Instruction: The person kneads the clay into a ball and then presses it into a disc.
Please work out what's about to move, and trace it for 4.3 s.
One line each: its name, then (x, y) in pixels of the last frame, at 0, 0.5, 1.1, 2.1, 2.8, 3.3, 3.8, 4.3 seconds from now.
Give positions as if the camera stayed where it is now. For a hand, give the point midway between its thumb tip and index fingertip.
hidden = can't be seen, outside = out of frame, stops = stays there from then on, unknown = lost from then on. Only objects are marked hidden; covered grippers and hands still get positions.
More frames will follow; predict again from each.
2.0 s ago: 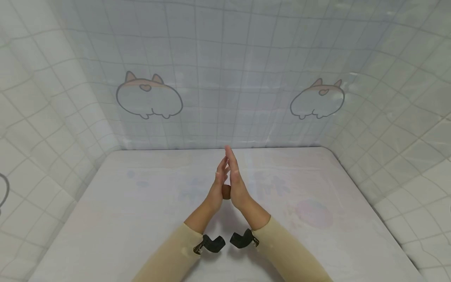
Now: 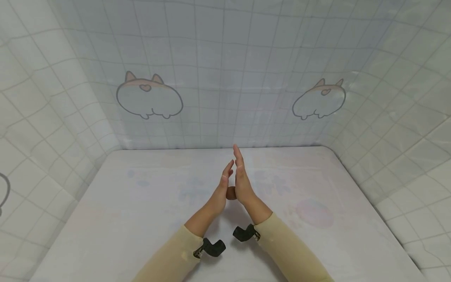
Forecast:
brown clay ball: (231, 193) (226, 193) (222, 190) (223, 190) (225, 192) (230, 193) (226, 194) (224, 192)
left hand: (222, 167) (212, 161) (204, 153) (204, 157) (211, 161) (218, 168) (210, 162) (208, 158)
right hand: (231, 156) (225, 164) (220, 167) (221, 164) (224, 163) (230, 155) (219, 165) (225, 164)

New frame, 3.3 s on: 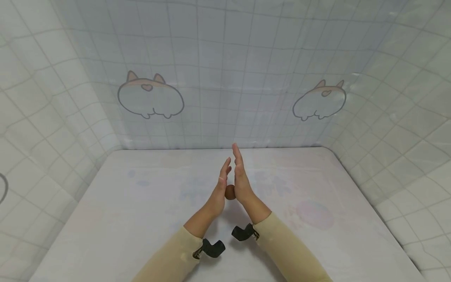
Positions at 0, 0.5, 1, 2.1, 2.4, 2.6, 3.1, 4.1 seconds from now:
left hand: (218, 167) (210, 161) (209, 157) (205, 159) (208, 160) (209, 159) (220, 169) (209, 160)
right hand: (230, 155) (219, 164) (225, 164) (218, 164) (221, 166) (224, 165) (231, 156) (219, 164)

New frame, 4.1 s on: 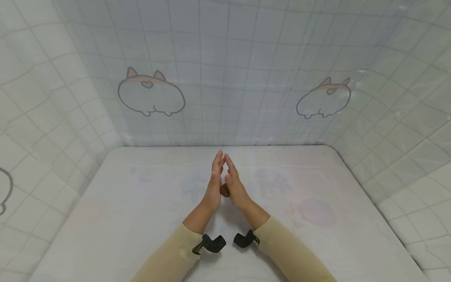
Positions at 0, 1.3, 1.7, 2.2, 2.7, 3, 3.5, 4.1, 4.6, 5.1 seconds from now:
left hand: (211, 161) (215, 163) (216, 167) (208, 160) (208, 153) (214, 157) (219, 167) (212, 165) (212, 156) (214, 162)
right hand: (221, 164) (227, 163) (227, 157) (221, 162) (221, 170) (225, 168) (229, 158) (222, 161) (222, 170) (226, 169)

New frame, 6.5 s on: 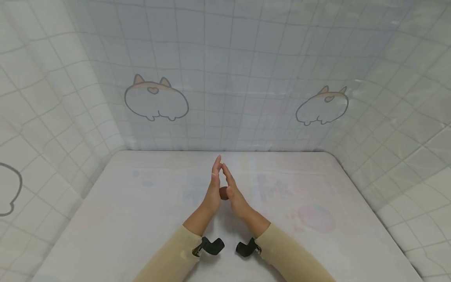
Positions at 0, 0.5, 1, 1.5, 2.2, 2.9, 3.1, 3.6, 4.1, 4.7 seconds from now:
brown clay ball: (224, 193) (225, 192) (231, 192) (227, 192) (227, 191) (228, 190) (226, 190) (227, 191) (233, 191) (226, 190)
left hand: (210, 164) (213, 163) (220, 171) (214, 167) (218, 164) (216, 164) (214, 161) (216, 163) (222, 168) (208, 159)
right hand: (220, 175) (223, 174) (227, 161) (221, 167) (228, 169) (226, 164) (223, 169) (228, 168) (234, 158) (226, 168)

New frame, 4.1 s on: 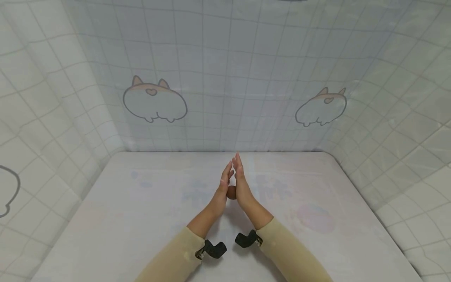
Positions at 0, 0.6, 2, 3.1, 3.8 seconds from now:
left hand: (220, 170) (206, 161) (207, 160) (215, 167) (213, 161)
right hand: (232, 160) (225, 170) (221, 168) (225, 161) (225, 173)

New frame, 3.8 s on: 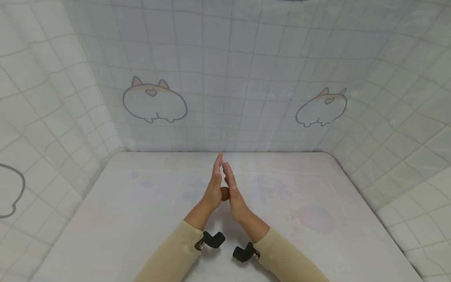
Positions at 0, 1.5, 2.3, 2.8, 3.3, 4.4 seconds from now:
left hand: (212, 162) (207, 164) (218, 171) (217, 175) (206, 166) (216, 170)
right hand: (224, 175) (221, 172) (233, 167) (231, 161) (222, 167) (228, 166)

